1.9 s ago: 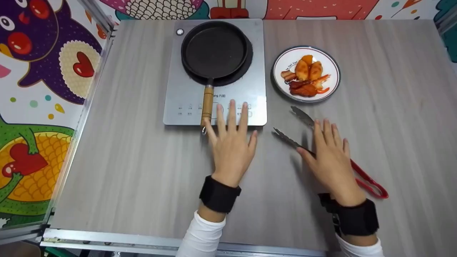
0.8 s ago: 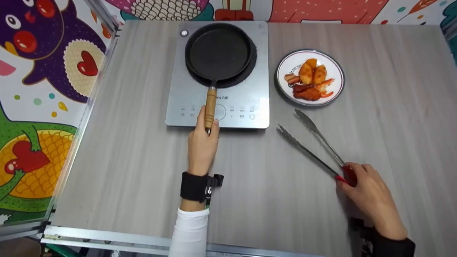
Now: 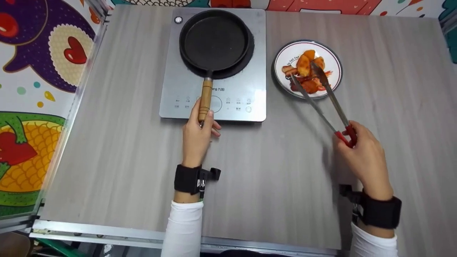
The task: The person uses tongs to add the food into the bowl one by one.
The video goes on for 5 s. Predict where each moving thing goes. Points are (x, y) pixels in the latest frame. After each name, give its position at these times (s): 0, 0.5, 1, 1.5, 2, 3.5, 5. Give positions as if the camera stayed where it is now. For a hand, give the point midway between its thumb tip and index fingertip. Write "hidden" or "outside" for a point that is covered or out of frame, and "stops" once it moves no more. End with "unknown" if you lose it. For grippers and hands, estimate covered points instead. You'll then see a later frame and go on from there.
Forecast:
metal tongs with red handles: (330, 114) (331, 93) (333, 88) (333, 87) (330, 88) (329, 83) (237, 71)
orange glazed chicken wing: (303, 66) (303, 66) (303, 66) (303, 66) (302, 64) (301, 58) (206, 43)
right hand: (343, 133) (341, 111) (343, 111) (344, 110) (338, 107) (339, 102) (253, 90)

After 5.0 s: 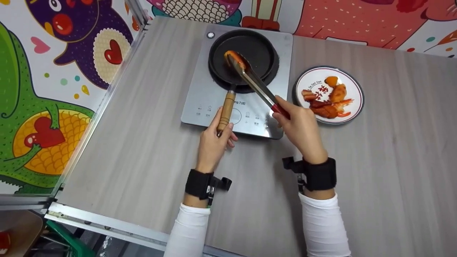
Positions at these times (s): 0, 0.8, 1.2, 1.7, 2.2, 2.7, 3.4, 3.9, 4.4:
metal tongs with red handles: (261, 89) (247, 91) (247, 91) (250, 91) (253, 95) (266, 93) (301, 92) (343, 100) (348, 103)
orange glazed chicken wing: (235, 60) (224, 65) stops
right hand: (273, 108) (258, 108) (258, 109) (262, 107) (264, 109) (279, 111) (314, 112) (352, 119) (360, 123)

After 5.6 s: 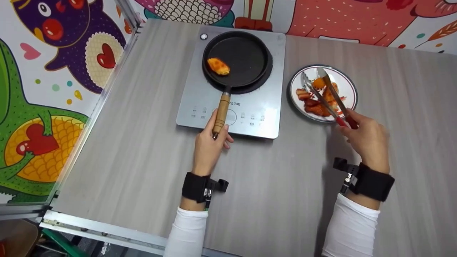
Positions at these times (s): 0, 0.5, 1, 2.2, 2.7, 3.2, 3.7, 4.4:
metal tongs with red handles: (332, 104) (336, 106) (338, 104) (278, 76) (245, 74) (238, 72) (234, 69) (238, 68)
small orange food chunk: (318, 83) (320, 82) (323, 79) (257, 44) (226, 48) (221, 50) (217, 51) (211, 56)
right hand: (343, 121) (344, 123) (346, 122) (289, 100) (257, 95) (250, 88) (247, 83) (251, 84)

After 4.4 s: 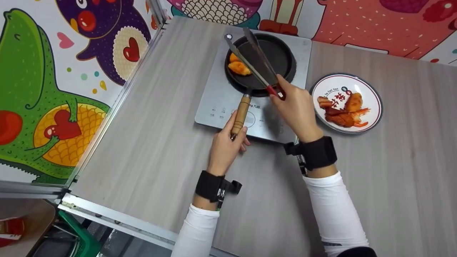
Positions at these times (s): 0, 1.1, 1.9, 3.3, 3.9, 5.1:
metal tongs with red handles: (262, 71) (310, 93) (338, 108) (356, 127) (358, 123) (361, 109)
striped pork belly piece: (324, 102) hidden hidden (332, 100) (336, 97) (342, 77)
right hand: (274, 88) (324, 114) (352, 126) (369, 146) (370, 144) (370, 131)

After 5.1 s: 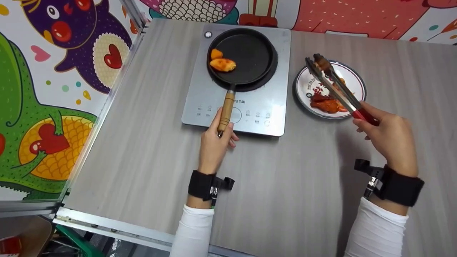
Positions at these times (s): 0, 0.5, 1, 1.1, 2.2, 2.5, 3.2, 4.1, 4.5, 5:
metal tongs with red handles: (343, 94) (316, 83) (284, 81) (280, 80) (253, 67) (250, 66) (258, 66) (324, 102) (339, 103) (352, 103)
striped pork belly piece: (321, 64) (292, 49) (258, 52) (255, 51) (226, 44) stops
right hand: (353, 115) (328, 105) (296, 100) (294, 99) (266, 80) (263, 78) (274, 80) (336, 119) (352, 117) (365, 118)

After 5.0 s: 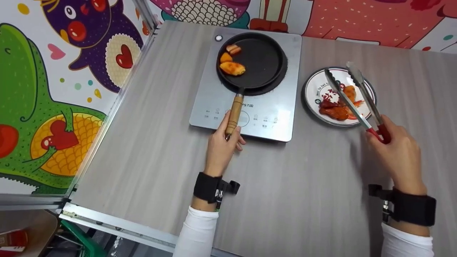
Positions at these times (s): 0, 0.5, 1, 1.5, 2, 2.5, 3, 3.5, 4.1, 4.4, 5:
metal tongs with red handles: (362, 111) (368, 117) (370, 119) (365, 119) (366, 119) (366, 117) (365, 116) (366, 115) (351, 102) (332, 89) (289, 84)
orange glazed chicken wing: (348, 94) (348, 94) (348, 94) (345, 92) (348, 92) (346, 89) (346, 87) (345, 86) (329, 73) (307, 59) (265, 60)
right hand: (375, 126) (382, 132) (382, 136) (377, 137) (376, 136) (373, 136) (372, 137) (372, 137) (361, 123) (342, 108) (300, 106)

